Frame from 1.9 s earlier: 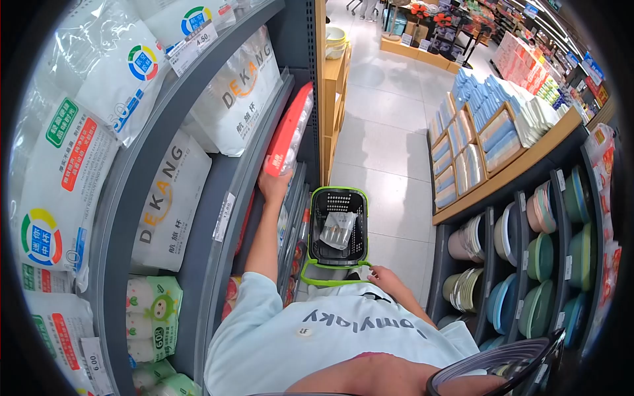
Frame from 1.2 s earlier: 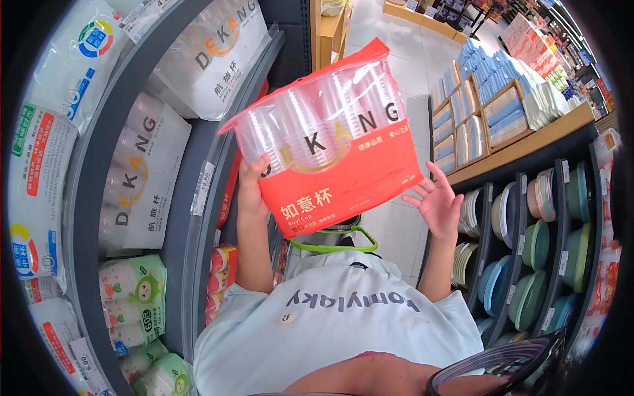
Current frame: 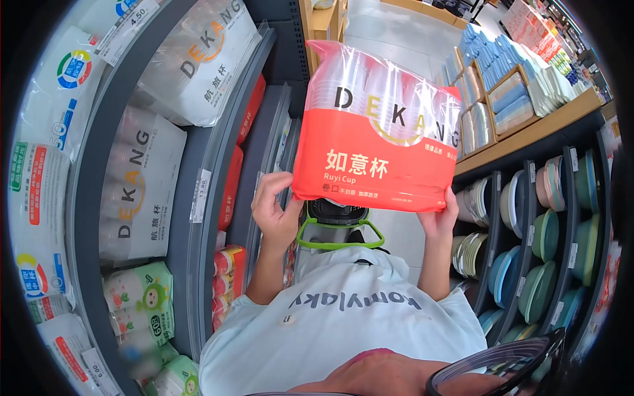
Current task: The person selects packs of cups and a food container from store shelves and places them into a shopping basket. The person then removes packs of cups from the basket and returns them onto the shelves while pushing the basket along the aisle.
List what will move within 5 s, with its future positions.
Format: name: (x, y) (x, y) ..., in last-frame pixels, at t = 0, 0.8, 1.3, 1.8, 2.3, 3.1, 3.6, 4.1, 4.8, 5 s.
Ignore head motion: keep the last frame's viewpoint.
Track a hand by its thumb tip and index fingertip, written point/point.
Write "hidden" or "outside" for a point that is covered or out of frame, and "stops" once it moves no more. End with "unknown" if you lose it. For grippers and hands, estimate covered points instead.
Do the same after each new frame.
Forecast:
red pack of clear plastic cups: (378, 134) (374, 140) (382, 137) (387, 139) (392, 139) (390, 142) (386, 143) (387, 144) (367, 147) (380, 139)
left hand: (306, 191)/(291, 178) (288, 194)/(290, 183) (290, 185)/(292, 178) (290, 181)/(291, 172) (287, 174)/(292, 172) (287, 176)/(288, 167) (280, 176)/(290, 172) (281, 175)/(290, 172) (267, 187)/(274, 171) (302, 189)/(289, 166)
right hand: (450, 188)/(434, 170) (447, 198)/(426, 178) (449, 204)/(433, 178) (447, 207)/(437, 178) (447, 210)/(437, 175) (446, 213)/(435, 178) unknown

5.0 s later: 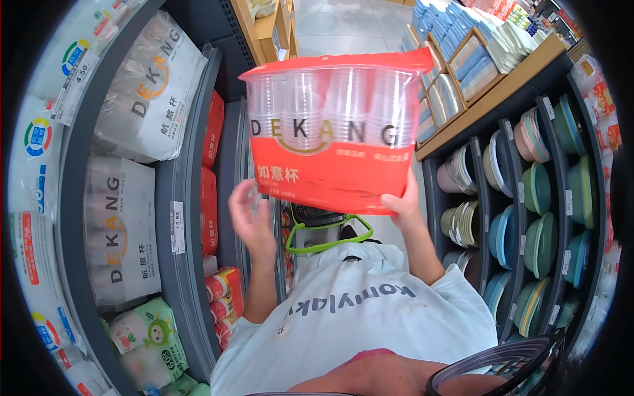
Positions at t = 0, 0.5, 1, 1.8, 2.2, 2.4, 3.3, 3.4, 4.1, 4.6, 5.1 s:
red pack of clear plastic cups: (334, 134) (289, 153) (307, 147) (322, 155) (334, 135) (342, 126) (343, 124) (342, 124) (344, 125) (345, 126) (349, 127)
left hand: (268, 201)/(251, 181) (320, 227)/(297, 179) (285, 203)/(286, 180) (253, 195)/(271, 177) (257, 200)/(270, 174) (263, 199)/(270, 178) (256, 202)/(260, 206) (256, 202)/(260, 206) (254, 199)/(259, 196) (252, 205)/(259, 203) (264, 204)/(271, 209)
right hand: (381, 197)/(390, 152) (328, 223)/(327, 187) (309, 248)/(293, 230) (394, 185)/(394, 150) (403, 177)/(398, 148) (414, 171)/(408, 146) (417, 170)/(408, 150) (417, 171)/(407, 149) (416, 173)/(408, 150) (418, 175)/(409, 153) (421, 181)/(413, 154)

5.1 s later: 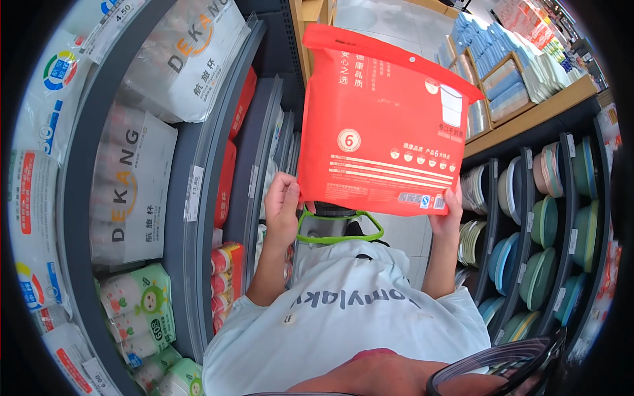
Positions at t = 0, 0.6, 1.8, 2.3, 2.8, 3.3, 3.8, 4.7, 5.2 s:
red pack of clear plastic cups: (384, 124) (384, 126) (389, 126) (381, 165) (359, 193) (316, 291) stops
black shopping basket with green handle: (335, 212) (335, 212) (335, 212) (335, 212) (335, 212) (331, 151) (314, 175) (357, 255) (369, 304)
left hand: (294, 183)/(299, 190) (292, 174)/(301, 184) (302, 179)/(305, 181) (318, 285)/(364, 254) (358, 165)/(380, 154) (342, 227)/(334, 227) (320, 254)/(308, 251) (340, 305)/(328, 302) (337, 336)/(326, 332)
right hand: (450, 189)/(445, 162) (449, 191)/(446, 161) (442, 181)/(431, 167) (395, 174)/(397, 170) (363, 185)/(374, 181) (356, 199)/(359, 188) (348, 236)/(353, 234) (368, 305)/(376, 297) (361, 335)/(367, 328)

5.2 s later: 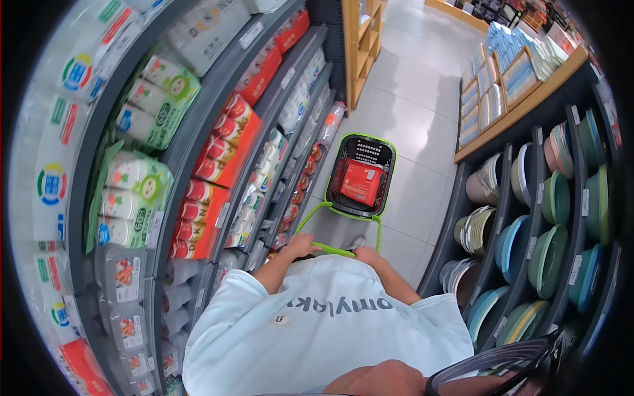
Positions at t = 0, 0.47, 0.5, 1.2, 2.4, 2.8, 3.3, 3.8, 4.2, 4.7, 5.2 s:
red pack of gold foil paper cups: (198, 220) (198, 220) (198, 220) (198, 220) (198, 220) (205, 227) (205, 220) (215, 226) (211, 255) (235, 280) (239, 265)
black shopping basket with green handle: (361, 176) (294, 208) (289, 211) (279, 268) (223, 287) (207, 288) (181, 295) (176, 334) stops
left hand: (320, 251)/(310, 246) (280, 281)/(273, 272) (279, 283)/(272, 275) (284, 320)/(277, 312) (201, 270)/(181, 262) (198, 258)/(178, 255) (190, 258)/(183, 253) (200, 266)/(186, 253) (194, 285)/(177, 279) (180, 298)/(174, 274) (182, 310)/(177, 271)
right hand: (347, 259)/(355, 258) (306, 286)/(317, 283) (304, 289)/(315, 286) (312, 320)/(320, 319) (298, 289)/(303, 288) (298, 291)/(303, 290) (289, 290)/(294, 288) (286, 289)/(291, 287) (282, 280)/(288, 271) (250, 309)/(264, 278) (262, 316)/(273, 297)

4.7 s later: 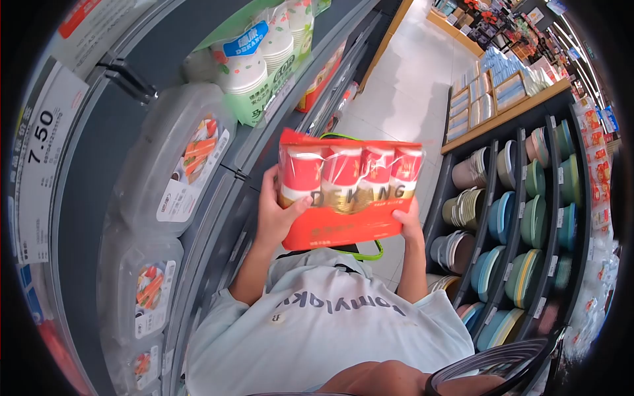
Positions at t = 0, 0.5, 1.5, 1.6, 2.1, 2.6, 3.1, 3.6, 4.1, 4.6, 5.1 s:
red pack of gold foil paper cups: (349, 191) (380, 162) (353, 182) (352, 183) (349, 178) (358, 170) (362, 167) (372, 155) (378, 155) (372, 161) (379, 158)
left hand: (310, 199)/(290, 167) (333, 208)/(311, 157) (303, 195)/(313, 166) (301, 197)/(312, 166) (295, 201)/(305, 169) (315, 207)/(326, 183) (332, 220)/(357, 203) (293, 197)/(332, 191) (303, 202)/(329, 195) (347, 238)/(356, 221) (319, 214)/(329, 196)
right hand: (394, 212)/(394, 183) (430, 202)/(425, 189) (400, 209)/(383, 204) (399, 210)/(381, 204) (400, 209)/(382, 202) (406, 206)/(388, 196) (406, 205)/(389, 193) (416, 209)/(418, 193) (421, 218)/(428, 197) (416, 222)/(426, 197) (422, 220)/(430, 197)

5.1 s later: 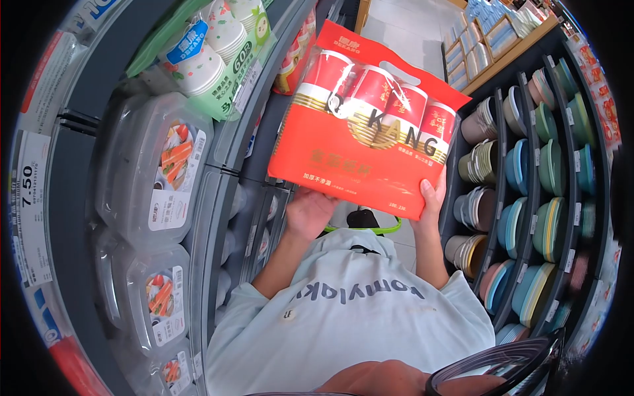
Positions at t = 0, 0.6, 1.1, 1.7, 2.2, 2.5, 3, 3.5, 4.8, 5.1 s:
red pack of gold foil paper cups: (367, 122) (364, 124) (365, 129) (352, 139) (345, 151) (357, 164) (377, 144) (377, 146) (373, 169) (366, 199)
black shopping basket with green handle: (365, 224) (365, 224) (365, 224) (365, 224) (365, 224) (365, 224) (365, 224) (365, 224) (365, 224) (344, 142)
left hand: (312, 192)/(319, 172) (333, 201)/(340, 183) (344, 194)/(318, 160) (308, 182)/(332, 166) (286, 193)/(314, 162) (267, 180)/(300, 160) (327, 215)/(290, 140) (338, 205)/(294, 149) (342, 190)/(320, 161) (342, 235)/(332, 226)
right hand: (424, 180)/(431, 154) (422, 179)/(430, 152) (377, 190)/(434, 157) (320, 235)/(322, 184) (398, 179)/(417, 137) (433, 178)/(422, 158) (448, 174)/(438, 156) (448, 177)/(438, 158) (411, 173)/(408, 169) (386, 196)/(385, 199)

